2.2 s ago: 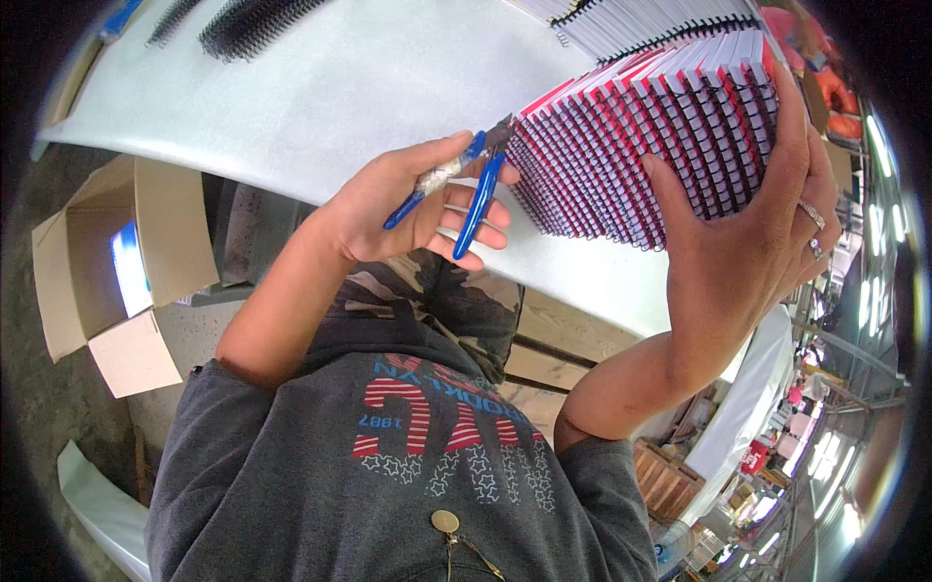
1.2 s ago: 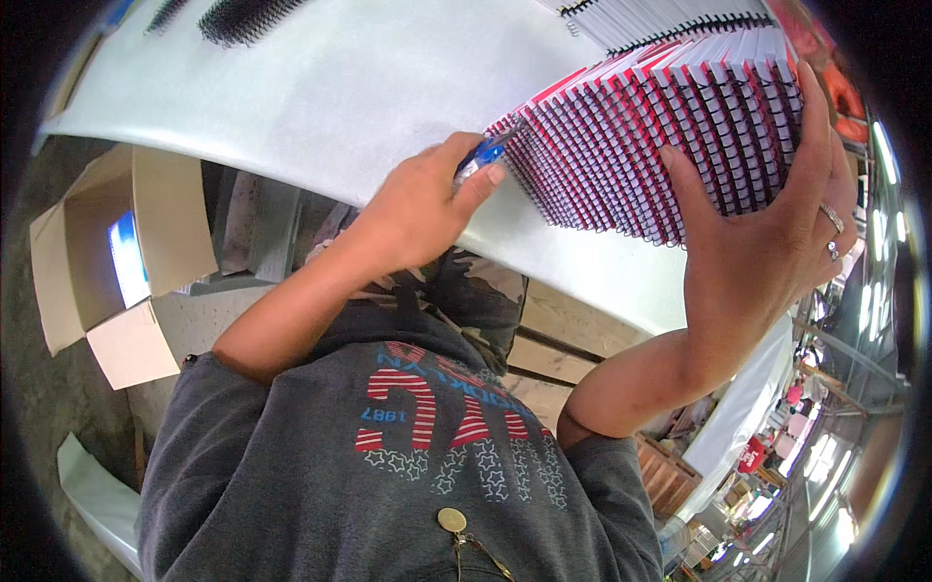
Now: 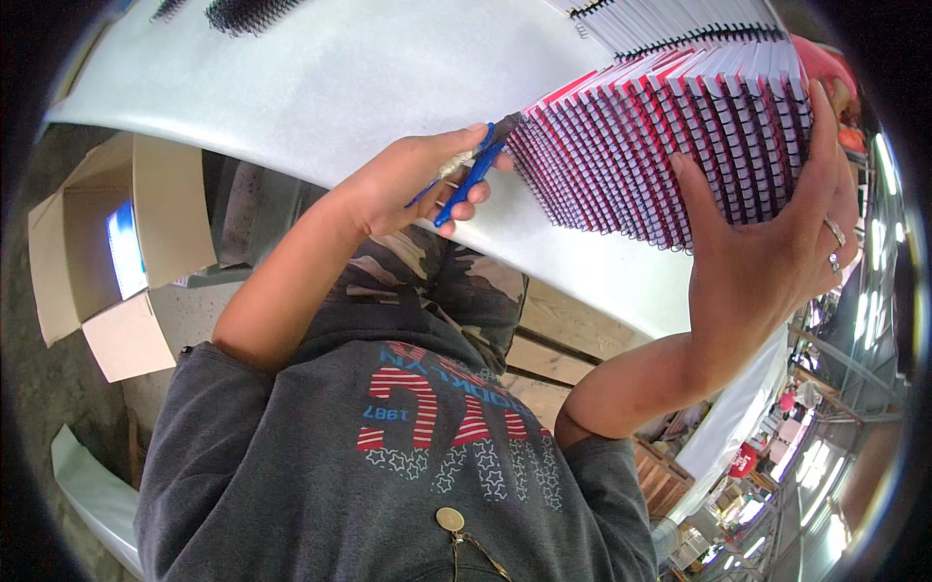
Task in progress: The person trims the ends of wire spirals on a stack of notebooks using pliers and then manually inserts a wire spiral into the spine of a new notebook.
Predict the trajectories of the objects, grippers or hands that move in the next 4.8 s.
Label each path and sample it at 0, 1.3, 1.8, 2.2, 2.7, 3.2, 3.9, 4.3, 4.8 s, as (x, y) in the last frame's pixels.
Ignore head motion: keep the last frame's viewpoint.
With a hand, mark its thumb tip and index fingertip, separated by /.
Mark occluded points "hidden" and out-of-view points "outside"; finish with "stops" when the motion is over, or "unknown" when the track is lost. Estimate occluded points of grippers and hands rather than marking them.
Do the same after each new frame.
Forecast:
blue-handled pliers: (475, 164) (490, 144) (484, 143) (467, 175) (467, 175) (461, 170) (476, 143) (388, 77) (354, 46)
left hand: (479, 127)/(505, 174) (497, 163)/(458, 151) (494, 154)/(467, 165) (467, 132)/(493, 181) (477, 141)/(493, 184) (465, 132)/(472, 179) (477, 156)/(440, 152) (371, 99)/(364, 65) (372, 50)/(370, 8)
right hand: (696, 159)/(792, 88) (694, 160)/(793, 90) (694, 159)/(789, 93) (690, 160)/(787, 96) (694, 164)/(786, 101) (693, 164)/(778, 100) (703, 167)/(781, 104) (732, 196)/(852, 222) (590, 187)/(641, 153)

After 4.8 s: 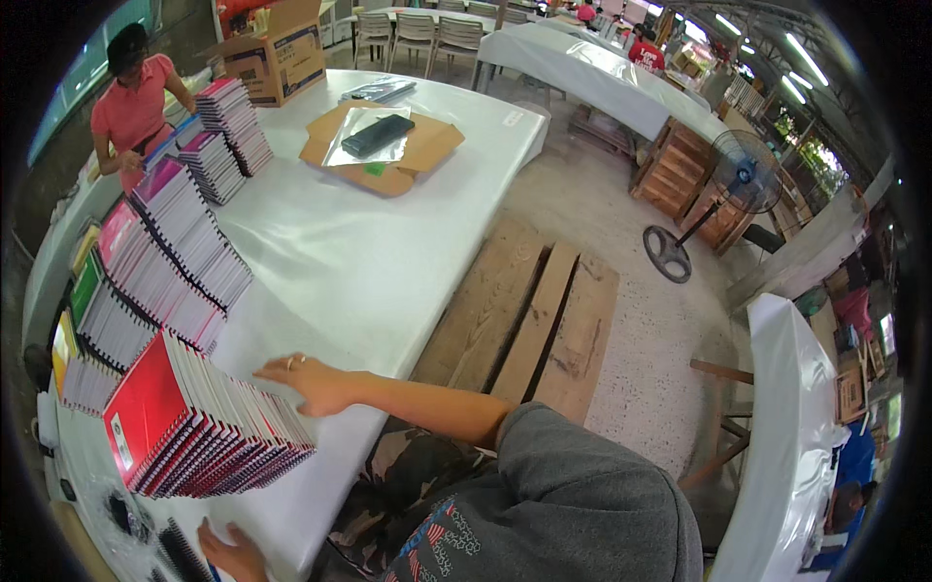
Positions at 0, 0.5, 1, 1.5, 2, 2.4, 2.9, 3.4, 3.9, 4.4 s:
blue-handled pliers: (218, 538) (194, 551) stops
stack of red spiral notebooks: (201, 425) (216, 414) (161, 453) (113, 458) (101, 433) (103, 423) (102, 426) (105, 425) stops
small wire spiral offcut: hidden hidden hidden (198, 380) (198, 380) (198, 380) (201, 393) (196, 395) (205, 399) (207, 419)
left hand: (230, 527)/(204, 523) (349, 473)/(285, 481) (267, 480)/(219, 494) (200, 479)/(174, 483) (171, 456)/(149, 455) (168, 448)/(146, 449) (150, 466)/(149, 456) (154, 464)/(151, 447) (158, 466)/(149, 467) (196, 420)/(194, 414)
right hand: (299, 400)/(262, 362) (318, 415)/(278, 394) (265, 471)/(244, 439) (208, 470)/(189, 447) (223, 352)/(226, 317) (218, 363)/(223, 327) (203, 400)/(196, 379) (204, 395)/(192, 388) (208, 400)/(193, 392) (214, 421)/(197, 410)

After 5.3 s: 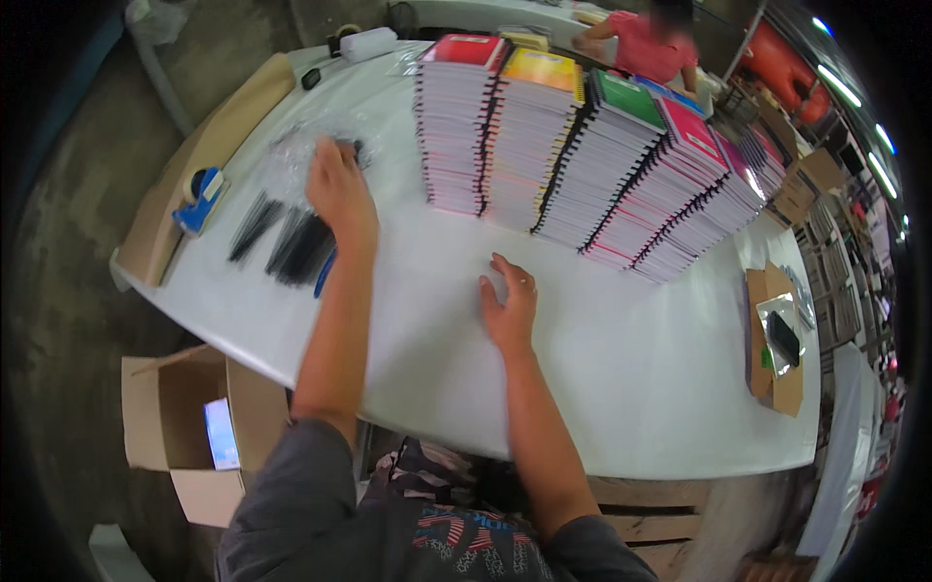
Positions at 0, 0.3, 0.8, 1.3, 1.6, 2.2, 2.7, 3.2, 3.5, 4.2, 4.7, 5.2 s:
open cardboard box: (201, 425) (201, 425) (201, 425) (201, 425) (201, 425) (213, 434) (217, 437) (234, 437) (241, 438) (227, 428) stops
stack of unbound blue notebooks: (221, 434) (221, 434) (221, 434) (221, 434) (221, 434) (221, 434) (221, 434) (221, 434) (221, 434) (250, 430) (254, 428) (243, 427)
left hand: (334, 140)/(359, 155) (250, 145)/(246, 145) (203, 417)/(195, 423) (221, 431)/(200, 427) (321, 451)/(320, 444) (298, 429)/(311, 424) (306, 428)/(319, 424) (333, 434)/(348, 433) (358, 445)/(371, 446) (241, 400)/(238, 381) (234, 413)/(221, 387) (243, 427)/(253, 428)
right hand: (486, 281)/(500, 255) (491, 277)/(495, 260) (499, 275)/(500, 260) (509, 297)/(507, 278) (465, 348)/(464, 311) (417, 434)/(395, 374) (418, 437)/(397, 374) (413, 433)/(395, 371) (409, 431)/(393, 371) (397, 420)/(383, 369) (362, 539)/(338, 507) outside

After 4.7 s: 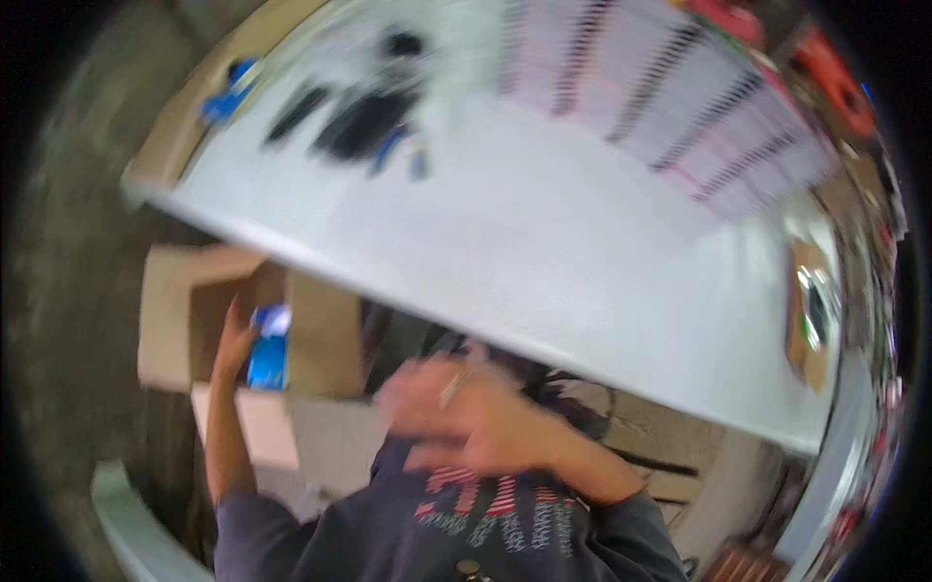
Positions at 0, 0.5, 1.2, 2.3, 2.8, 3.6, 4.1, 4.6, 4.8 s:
stack of unbound blue notebooks: (268, 349) (255, 349) (262, 358) (229, 360) (488, 176) (590, 150) stops
single blue notebook: hidden hidden hidden hidden hidden (605, 125) (620, 199) (574, 268) (565, 278)
left hand: (246, 333)/(232, 306) (255, 350)/(266, 351) (258, 358)/(264, 344) (199, 381)/(214, 355) (456, 166)/(468, 171) (600, 190)/(614, 140) (586, 212)/(607, 214) (534, 257)/(550, 218) (536, 271)/(543, 241)
right hand: (413, 470)/(386, 428) outside (429, 402)/(424, 399) (454, 385)/(447, 381) (444, 378)/(435, 366) (458, 373)/(439, 370) (600, 328)/(543, 292) (589, 292)/(589, 257) (574, 297)/(577, 262)

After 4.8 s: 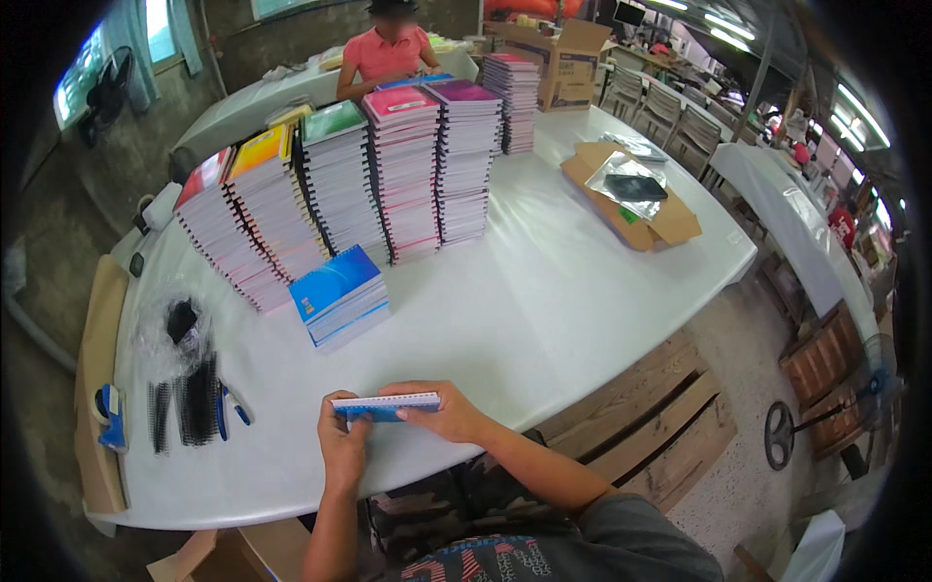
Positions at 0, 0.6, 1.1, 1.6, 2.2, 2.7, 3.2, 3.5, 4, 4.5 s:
single blue notebook: (386, 407) (390, 415) (394, 412) (408, 417) (406, 419) (401, 439) (401, 462) (397, 471) (399, 471) (394, 485)
black wire spiral: hidden hidden hidden (274, 400) (341, 420) (332, 432) (336, 449) (319, 448) (317, 444) hidden
bunch of black wire spirals: (197, 402) (195, 402) (250, 409) (230, 403) stops
left hand: (366, 418)/(354, 395) (195, 382)/(183, 381) (248, 390)/(238, 389) (285, 412)/(278, 407) (340, 424)/(340, 431) (343, 440)/(343, 416) (359, 462)/(337, 417) (378, 481)/(308, 433) (397, 511)/(334, 454) (388, 492)/(311, 440)
right hand: (399, 417)/(382, 392) (405, 416)/(389, 401) (407, 417)/(392, 400) (421, 421)/(406, 405) (419, 425)/(405, 411) (413, 445)/(397, 430) (411, 465)/(388, 451) (403, 471)/(382, 459) (407, 475)/(383, 464) (402, 482)/(377, 469)

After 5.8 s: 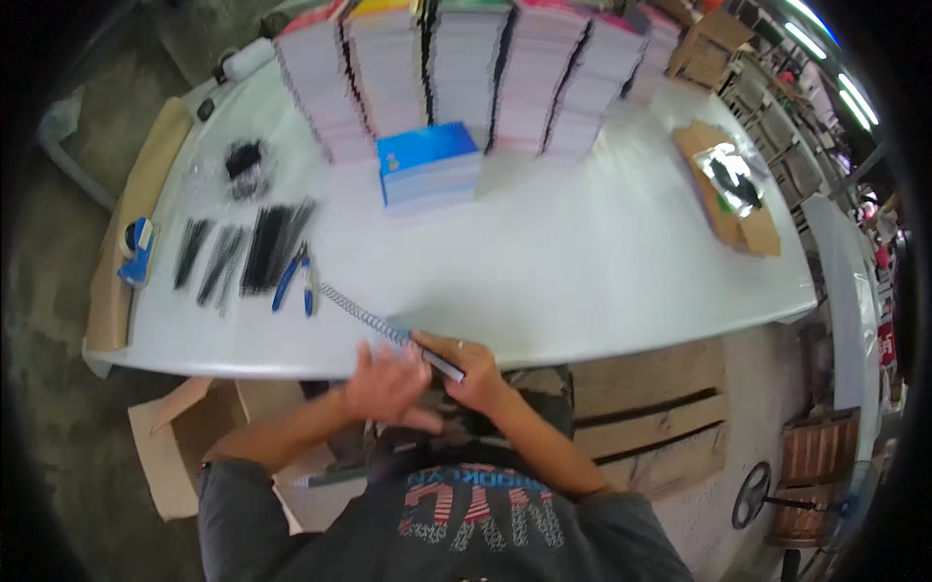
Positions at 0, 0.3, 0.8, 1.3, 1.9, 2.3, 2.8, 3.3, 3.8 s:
single blue notebook: (434, 358) (437, 357) (486, 303) (503, 280) (496, 280) (495, 289) (500, 301) (506, 293) (506, 302)
black wire spiral: (360, 313) (365, 310) (537, 244) (542, 266) (514, 261) (520, 275) stops
left hand: (435, 424)/(419, 353) (440, 425)/(418, 353) (484, 325)/(470, 263) (497, 247)/(495, 249) (490, 254)/(500, 243) (494, 273)/(499, 261) (498, 279)/(491, 267) (491, 261)/(495, 260) (492, 267)/(496, 263)
right hand: (432, 366)/(419, 334) (431, 361)/(420, 331) (484, 308)/(501, 260) (507, 258)/(512, 249) (505, 256)/(510, 249) (493, 296)/(506, 258) (485, 309)/(511, 233) (512, 266)/(518, 249) (496, 297)/(500, 257)

